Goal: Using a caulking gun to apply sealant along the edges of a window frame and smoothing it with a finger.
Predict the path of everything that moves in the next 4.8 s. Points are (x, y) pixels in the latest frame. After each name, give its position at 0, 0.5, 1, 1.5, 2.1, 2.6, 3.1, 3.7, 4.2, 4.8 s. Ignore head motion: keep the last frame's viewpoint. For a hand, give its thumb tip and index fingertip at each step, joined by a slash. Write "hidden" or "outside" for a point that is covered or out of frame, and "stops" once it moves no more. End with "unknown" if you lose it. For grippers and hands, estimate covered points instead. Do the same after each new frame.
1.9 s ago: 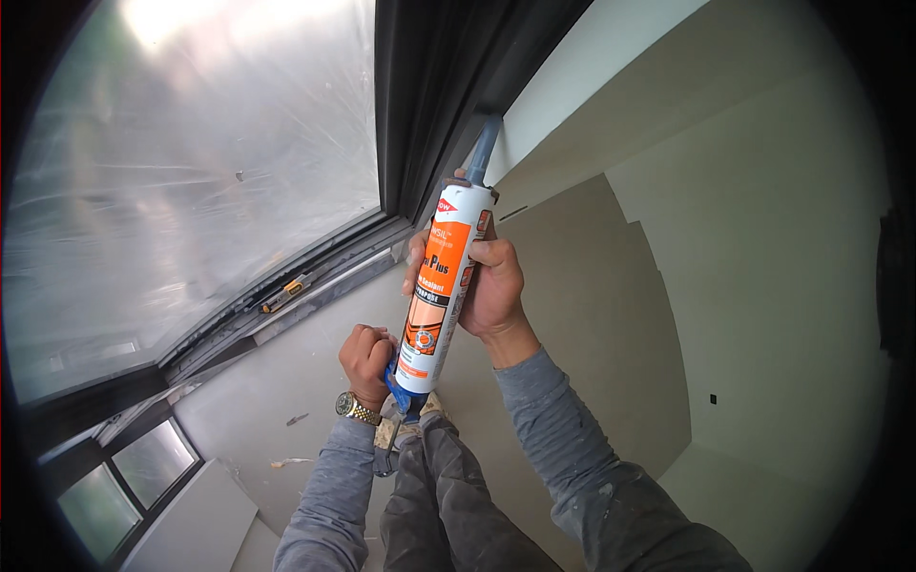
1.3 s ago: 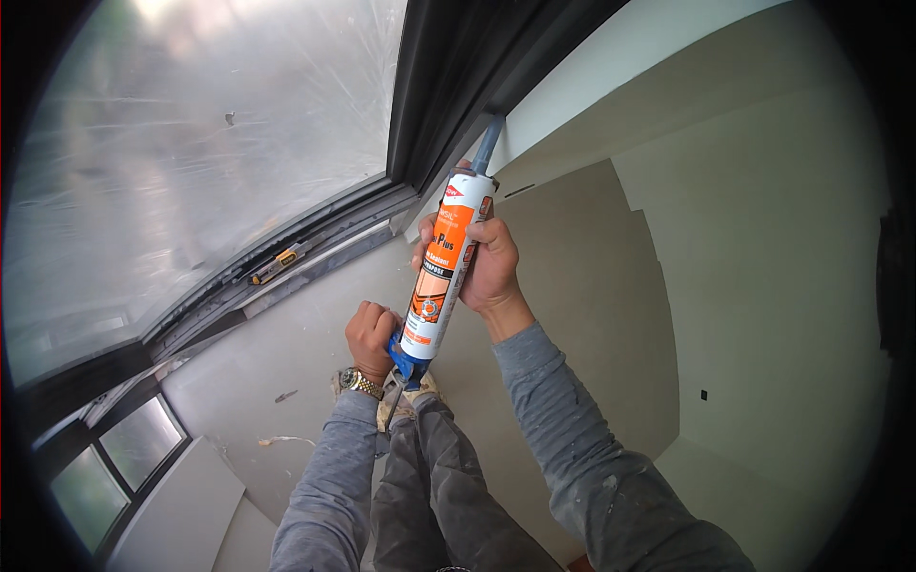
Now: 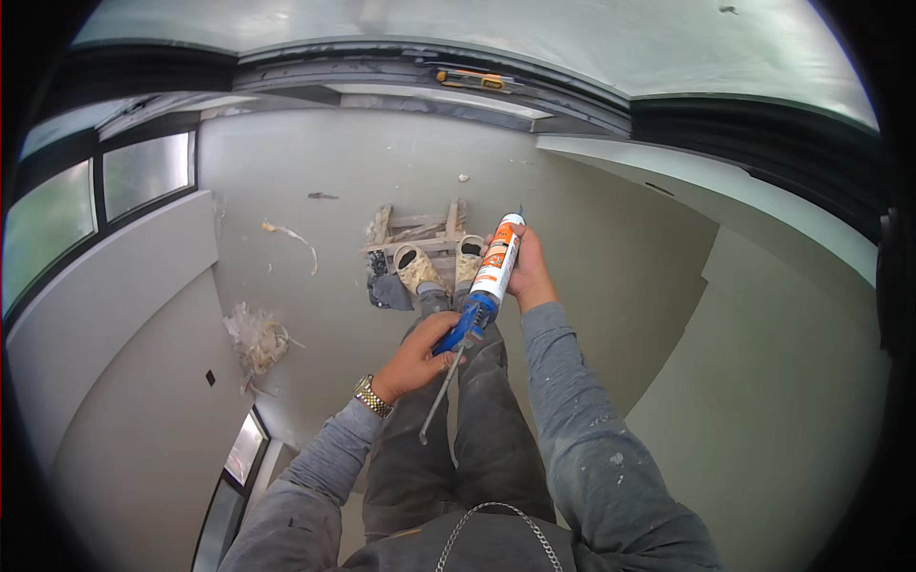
blue caulking gun with white and orange sealant cartridge: (490, 282) (364, 355) (392, 339) (412, 334) (399, 325) (400, 340) (375, 348) (350, 353) (289, 448) hidden
left hand: (464, 366)/(461, 320) (394, 409)/(391, 397) (416, 374)/(412, 366) (428, 368)/(419, 362) (420, 363)/(407, 353) (421, 378)/(415, 369) (389, 369)/(388, 361) (364, 379)/(363, 370) (321, 500)/(322, 490) unknown
right hand: (511, 225)/(497, 231) (404, 325)/(410, 330) (464, 353)/(465, 350) (466, 349)/(468, 348) (474, 343)/(475, 344) (474, 339)/(474, 341) (478, 341)/(476, 344) (473, 343)/(470, 345) (261, 436)/(278, 393) unknown

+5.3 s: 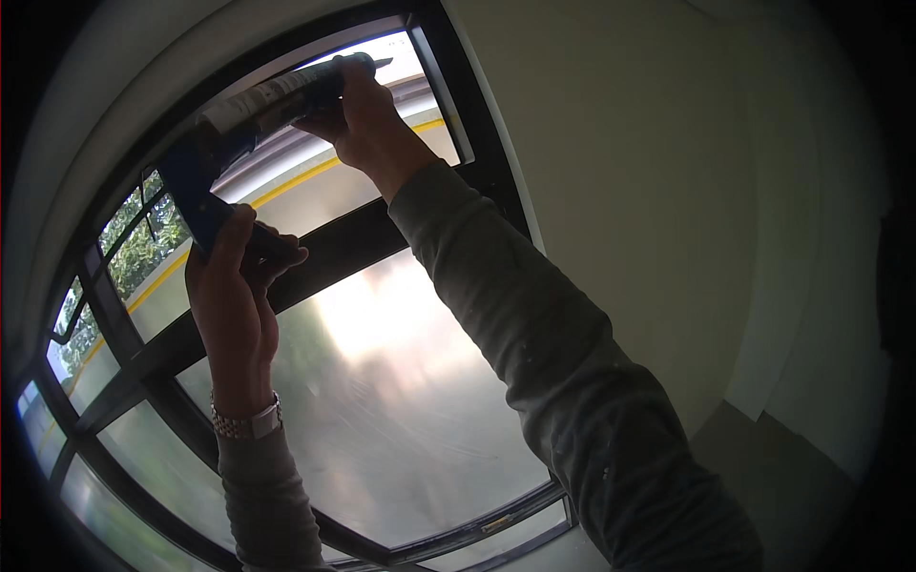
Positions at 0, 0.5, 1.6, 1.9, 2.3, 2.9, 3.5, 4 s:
blue caulking gun with white and orange sealant cartridge: (250, 114) (324, 9) outside outside outside outside (374, 5) (378, 33)
left hand: (246, 213)/(261, 216) (328, 49)/(335, 55) (362, 12)/(354, 19) (376, 21)/(372, 30) (371, 25)/(362, 34) (362, 39)/(354, 48) (360, 64)/(356, 68) (367, 105)/(361, 108)
right hand: (348, 61)/(327, 76) outside outside outside outside outside outside (426, 18)/(413, 17)

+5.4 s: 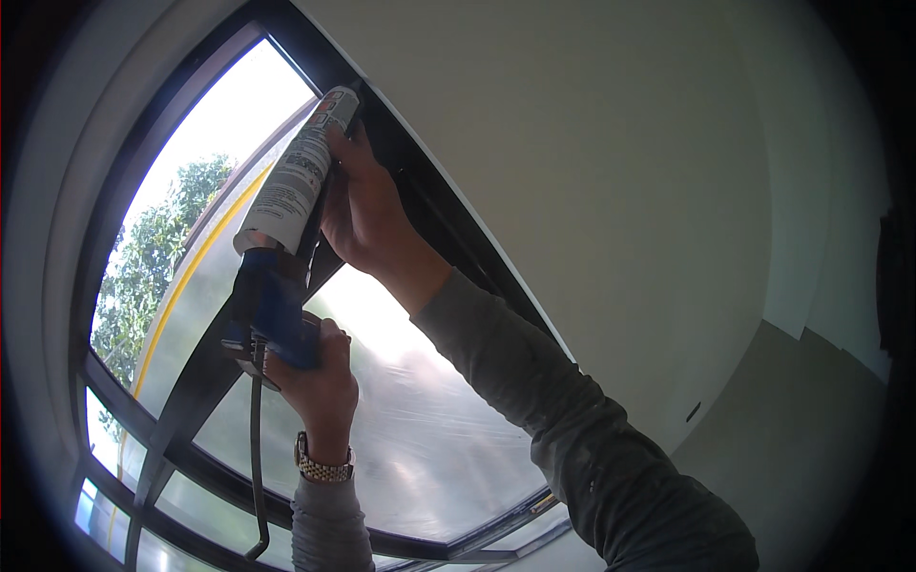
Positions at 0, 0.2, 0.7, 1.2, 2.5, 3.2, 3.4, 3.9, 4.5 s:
blue caulking gun with white and orange sealant cartridge: (289, 207) (313, 226) (394, 279) (456, 321) (551, 413) (576, 445) (578, 450) (594, 469) (607, 494)
left hand: (322, 322)/(315, 320) (351, 344)/(341, 340) (422, 384)/(402, 381) (465, 418)/(453, 408) (558, 473)/(542, 473) (572, 498)/(563, 493) (574, 501)/(565, 496) (586, 513)/(580, 507) (600, 534)/(595, 526)
right hand: (342, 128)/(325, 117) (367, 146)/(347, 131) (432, 204)/(404, 190) (479, 258)/(448, 239) (563, 381)/(532, 376) (586, 424)/(563, 412) (587, 432)/(566, 417) (601, 450)/(584, 439) (617, 471)/(602, 474)

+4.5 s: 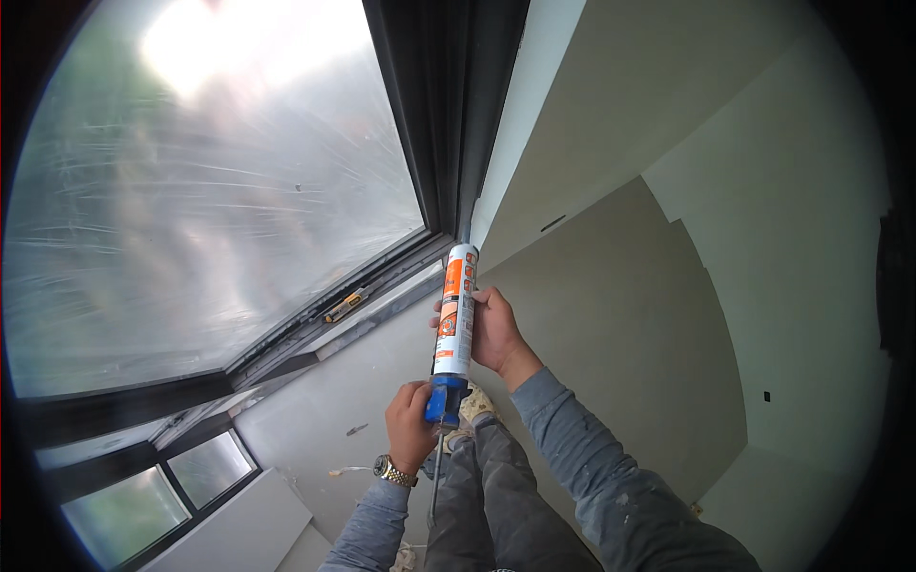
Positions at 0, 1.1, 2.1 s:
blue caulking gun with white and orange sealant cartridge: (454, 332) (358, 504) (485, 520)
left hand: (440, 406)/(432, 390) (384, 558)/(381, 535) (500, 516)/(495, 520)
right hand: (477, 294)/(445, 290) (350, 501)/(343, 491) (479, 481)/(487, 479)

